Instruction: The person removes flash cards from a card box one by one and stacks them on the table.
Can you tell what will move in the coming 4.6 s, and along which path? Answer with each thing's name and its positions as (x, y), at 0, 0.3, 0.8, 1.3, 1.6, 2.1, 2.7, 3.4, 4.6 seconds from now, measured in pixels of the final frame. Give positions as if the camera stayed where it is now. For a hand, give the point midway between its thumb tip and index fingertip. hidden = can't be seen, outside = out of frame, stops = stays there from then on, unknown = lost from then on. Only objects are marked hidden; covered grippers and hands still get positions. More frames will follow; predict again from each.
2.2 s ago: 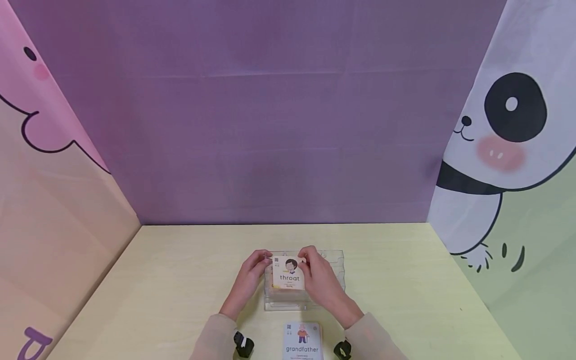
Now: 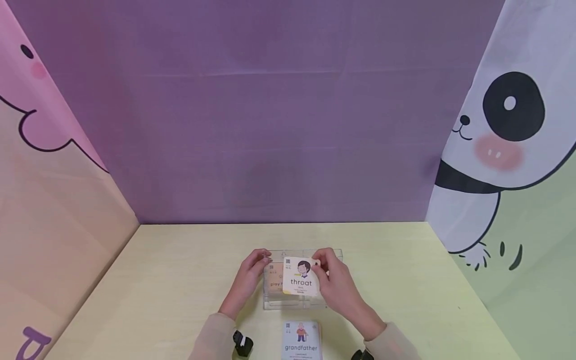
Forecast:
white throat flash card: (301, 276) (301, 278) (302, 284) (304, 292) (304, 298) (304, 305) (304, 313) (303, 322) (302, 337)
right hand: (304, 261) (304, 263) (306, 267) (308, 275) (307, 280) (306, 287) (306, 293) (304, 302) (301, 315)

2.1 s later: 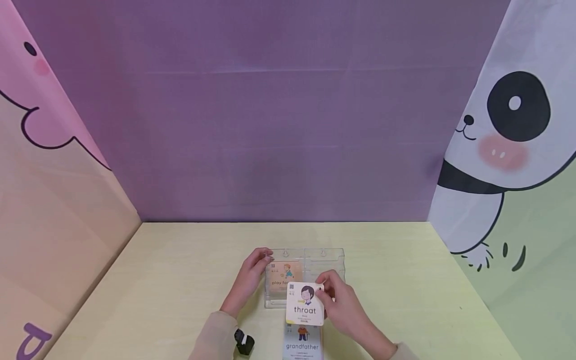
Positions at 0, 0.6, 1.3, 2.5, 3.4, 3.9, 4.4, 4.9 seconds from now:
white throat flash card: (305, 304) (305, 312) (305, 322) (304, 336) stops
right hand: (308, 286) (308, 292) (305, 301) (303, 314) (304, 319) (303, 311) (301, 295) (299, 279)

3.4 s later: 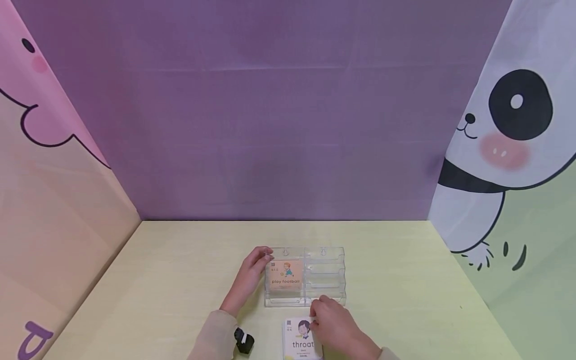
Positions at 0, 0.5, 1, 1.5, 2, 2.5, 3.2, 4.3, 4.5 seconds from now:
right hand: (304, 318) (303, 310) (300, 294) (299, 278) (296, 267) (291, 262) (288, 262) (283, 268) (283, 267)

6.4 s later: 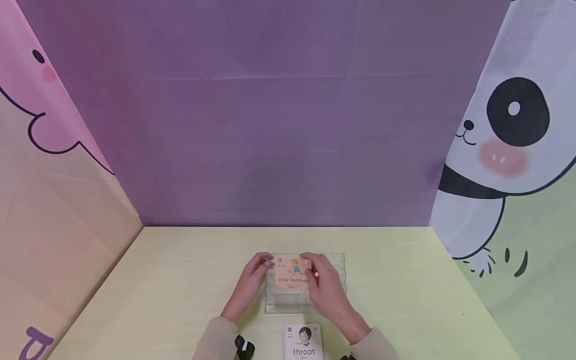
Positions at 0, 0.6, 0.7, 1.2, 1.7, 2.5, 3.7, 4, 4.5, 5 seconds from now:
orange play football flash card: (292, 273) (296, 273) (296, 273) (299, 278) (303, 285) (308, 301) (307, 323) (307, 328) (306, 337) hidden
right hand: (294, 262) (299, 261) (300, 262) (302, 266) (304, 272) (309, 286) (307, 305) (306, 310) (304, 318) unknown

